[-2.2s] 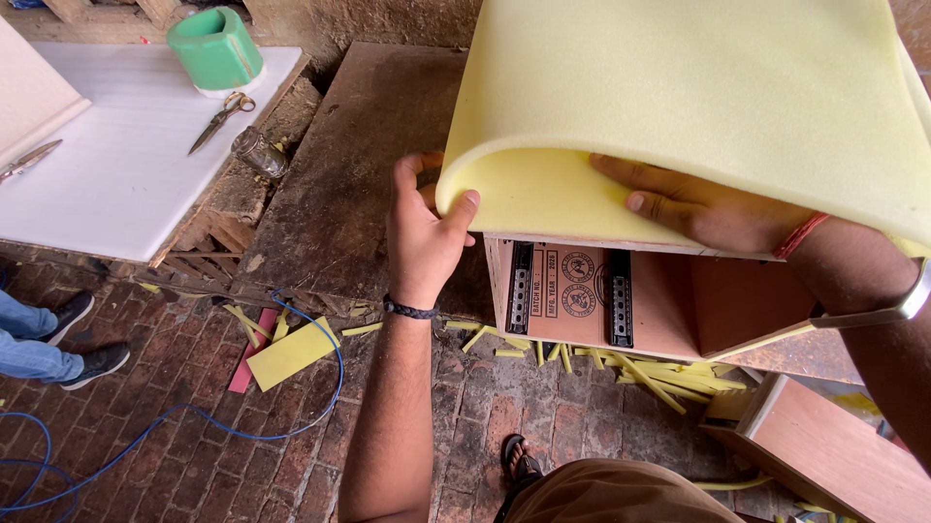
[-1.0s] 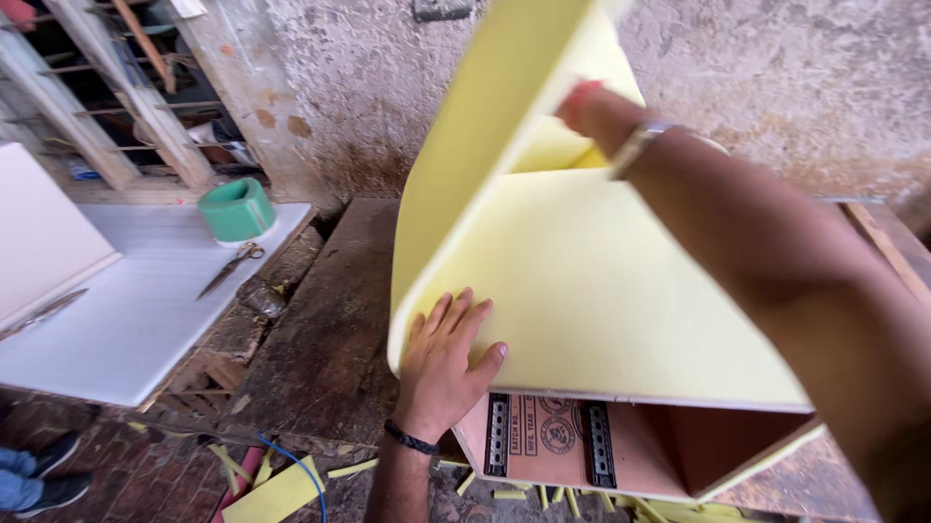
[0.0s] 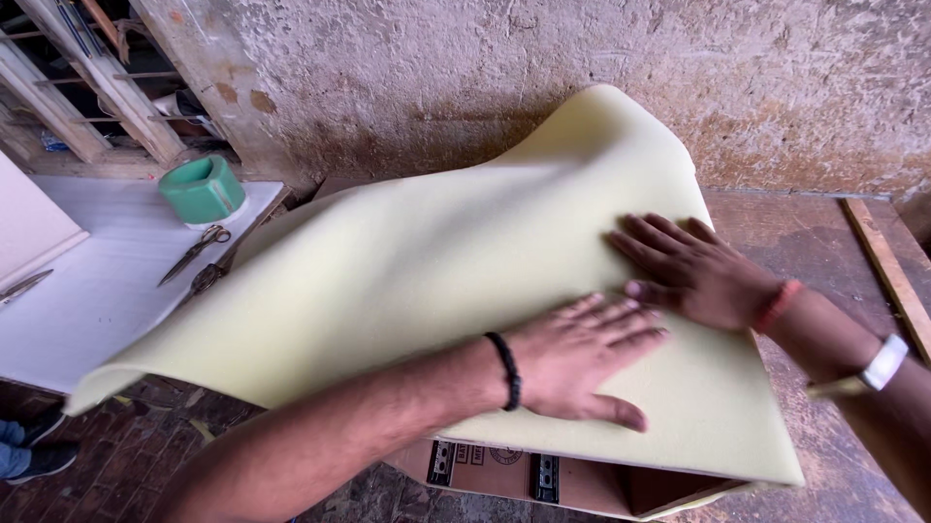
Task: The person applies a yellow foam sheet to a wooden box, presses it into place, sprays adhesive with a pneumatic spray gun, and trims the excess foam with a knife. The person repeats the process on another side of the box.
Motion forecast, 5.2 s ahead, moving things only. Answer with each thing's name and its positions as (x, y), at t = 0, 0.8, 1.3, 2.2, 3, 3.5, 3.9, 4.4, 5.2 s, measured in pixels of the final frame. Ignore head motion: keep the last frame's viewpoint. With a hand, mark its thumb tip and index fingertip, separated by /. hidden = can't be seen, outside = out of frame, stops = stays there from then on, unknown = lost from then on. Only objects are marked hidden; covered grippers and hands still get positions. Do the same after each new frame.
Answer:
yellow foam sheet: (495, 261) (527, 304) (541, 287) (525, 262) (546, 281) (558, 291) (548, 320) (501, 311) (532, 279)
left hand: (640, 424)/(655, 322) (438, 218)/(415, 184) (345, 169)/(364, 206) (363, 112)/(343, 79) (474, 238)/(470, 192) (450, 211)/(434, 175) (533, 304)/(520, 233) (707, 478)/(680, 364) (424, 406)/(391, 343)
right hand: (633, 291)/(608, 231) (537, 235)/(521, 191) (540, 235)/(522, 187) (540, 239)/(522, 192) (536, 238)/(520, 189) (619, 238)/(614, 183) (616, 241)/(621, 193) (637, 246)/(626, 236) (641, 428)/(636, 366)

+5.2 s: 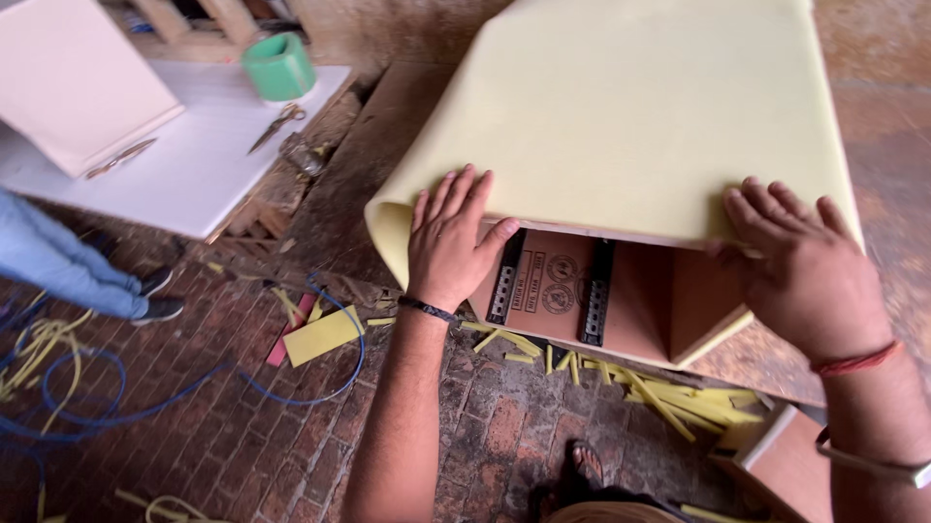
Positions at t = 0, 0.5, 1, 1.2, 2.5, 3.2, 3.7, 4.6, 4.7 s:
yellow foam sheet: (626, 123) (573, 102) (473, 104) (465, 137) (478, 194) (513, 144) (533, 147) (511, 121) (507, 124)
long metal knife blade: (121, 158) (121, 158) (121, 158) (121, 158) (350, 303) (350, 281) (428, 216) (492, 100) (496, 66)
left hand: (518, 220)/(488, 170) (468, 212)/(440, 175) (391, 231)/(398, 217) (358, 264)/(365, 254) (334, 257)/(346, 260) (422, 249)/(428, 237) (432, 261)/(444, 260) (425, 270)/(431, 275) (425, 268)/(432, 274)
right hand: (720, 247)/(726, 194) (500, 260)/(484, 166) (381, 258)/(373, 190) (347, 266)/(353, 215) (373, 329)/(381, 320) (366, 279)/(369, 276) (446, 181)/(457, 181) (514, 36)/(521, 34) outside

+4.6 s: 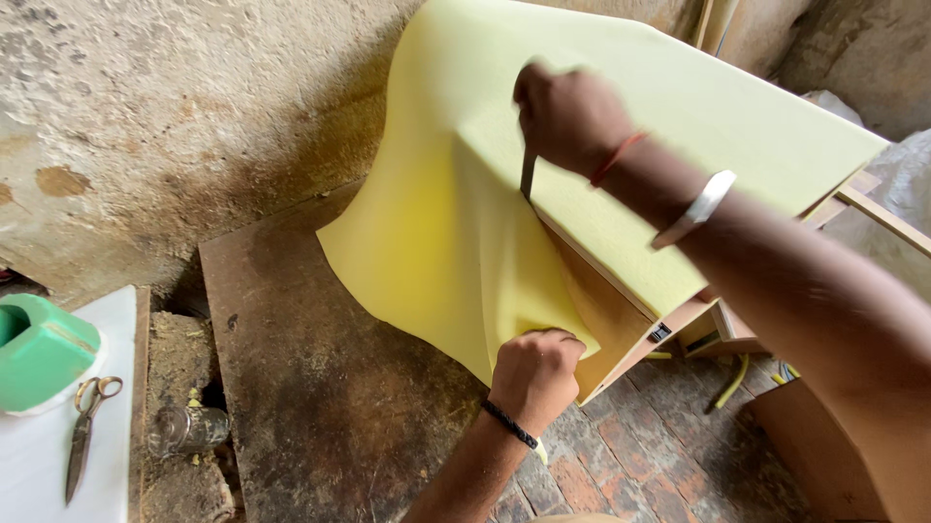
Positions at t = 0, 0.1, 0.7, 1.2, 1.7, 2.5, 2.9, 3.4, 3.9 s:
yellow foam sheet: (487, 189) (480, 194) (442, 187) (422, 196) (413, 201) (407, 197) (409, 197) stops
long metal knife blade: (528, 163) (537, 125) (454, 105) (447, 90) (426, 65) (413, 65) (416, 71) (420, 87) (436, 99)
left hand: (564, 359)/(576, 357) (558, 359)/(570, 356) (514, 364)/(533, 360) (367, 315)/(395, 311) (328, 275)/(347, 260) (437, 205)/(430, 153) (440, 204)/(435, 156) stops
right hand: (534, 96)/(533, 93) (547, 36)/(546, 31) (464, 29)/(471, 28) (479, 17)/(480, 8) outside outside outside/(472, 14) (452, 18)/(468, 29) (472, 52)/(488, 62)

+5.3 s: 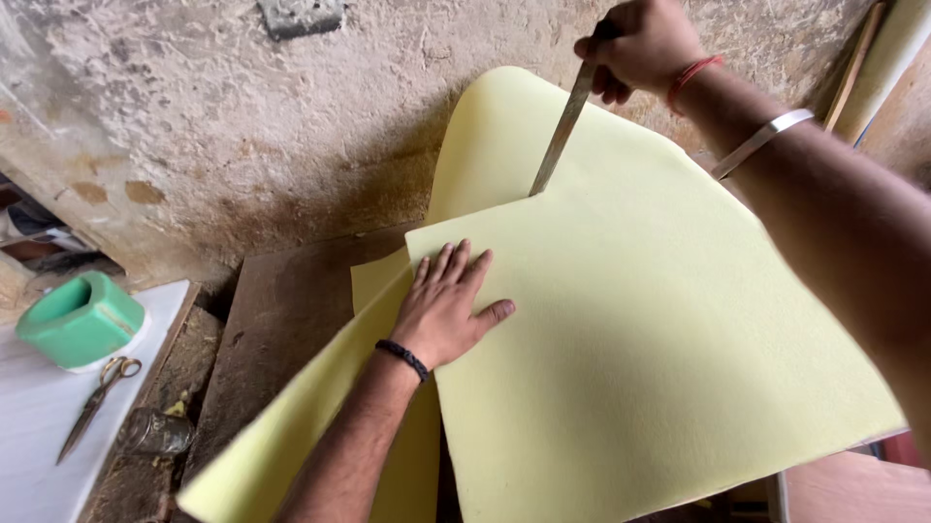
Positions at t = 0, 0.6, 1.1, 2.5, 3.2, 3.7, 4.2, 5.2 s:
yellow foam sheet: (531, 218) (535, 173) (535, 173) (562, 163) (581, 205) (622, 242) (613, 258) (623, 259)
wooden box: (640, 349) (640, 349) (640, 349) (528, 369) (541, 361) (536, 370) (506, 392) (503, 391)
long metal knife blade: (567, 119) (611, 133) (633, 119) (630, 189) (582, 272) (590, 291) (599, 307) (628, 325)
left hand: (510, 304)/(482, 248) (538, 298)/(484, 249) (577, 302)/(526, 255) (571, 180)/(551, 196) (541, 181)/(537, 200) (536, 185)/(523, 196) (517, 200)/(496, 216) (521, 199)/(495, 214)
right hand: (568, 74)/(575, 85) (618, 91)/(623, 103) (644, 79)/(639, 94) (656, 163)/(650, 169) (587, 259)/(584, 260) (592, 280)/(588, 282) (607, 298)/(604, 299) (671, 316)/(670, 318)

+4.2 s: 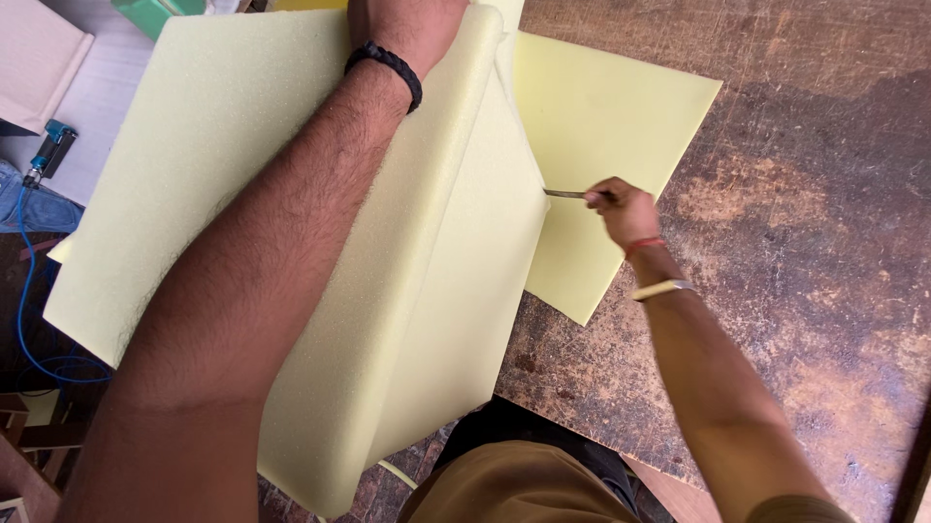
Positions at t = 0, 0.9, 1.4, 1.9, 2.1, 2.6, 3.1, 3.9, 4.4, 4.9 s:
yellow foam sheet: (596, 138) (603, 147) (595, 119) (562, 129) (534, 119) (578, 71) (619, 110) (514, 184) stops
wooden box: (305, 240) (299, 238) (287, 244) (280, 237) (231, 197) (239, 162) (229, 167) (229, 182) (380, 215) (212, 326)
long metal knife blade: (570, 193) (615, 230) (607, 258) (604, 230) (592, 215) outside (824, 126) (521, 203) hidden hidden
left hand: outside/(437, 1) outside (538, 67)/outside (258, 101)/outside (109, 50)/outside (111, 33)/outside (107, 32)/outside outside/(11, 78) (2, 190)/(132, 165) outside/(93, 118)
right hand: (588, 188)/(587, 187) (674, 250)/(678, 251) (652, 312)/(653, 302) (584, 284)/(593, 279) (574, 259)/(579, 252) outside outside (473, 215)/(469, 212) (668, 260)/(660, 241) (435, 338)/(399, 320)

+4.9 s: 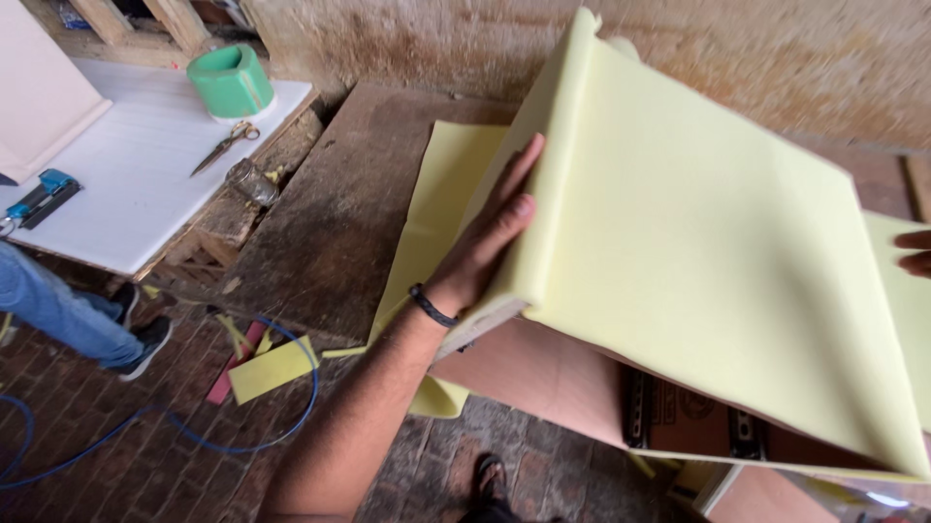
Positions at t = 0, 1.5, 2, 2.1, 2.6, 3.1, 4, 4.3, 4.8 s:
yellow foam sheet: (444, 203) hidden hidden hidden (883, 141) (850, 272) (757, 281) (749, 288) (808, 274)
wooden box: (676, 269) (576, 326) stops
long metal knife blade: hidden (450, 110) (883, 174) outside outside outside (900, 405) (929, 406) outside
right hand: outside/(894, 227) (508, 292)/(499, 270) (719, 210)/(717, 198) (889, 177)/(843, 155) outside outside/(924, 371) (837, 408)/(834, 408) (850, 401)/(857, 401) (903, 337)/(912, 326)

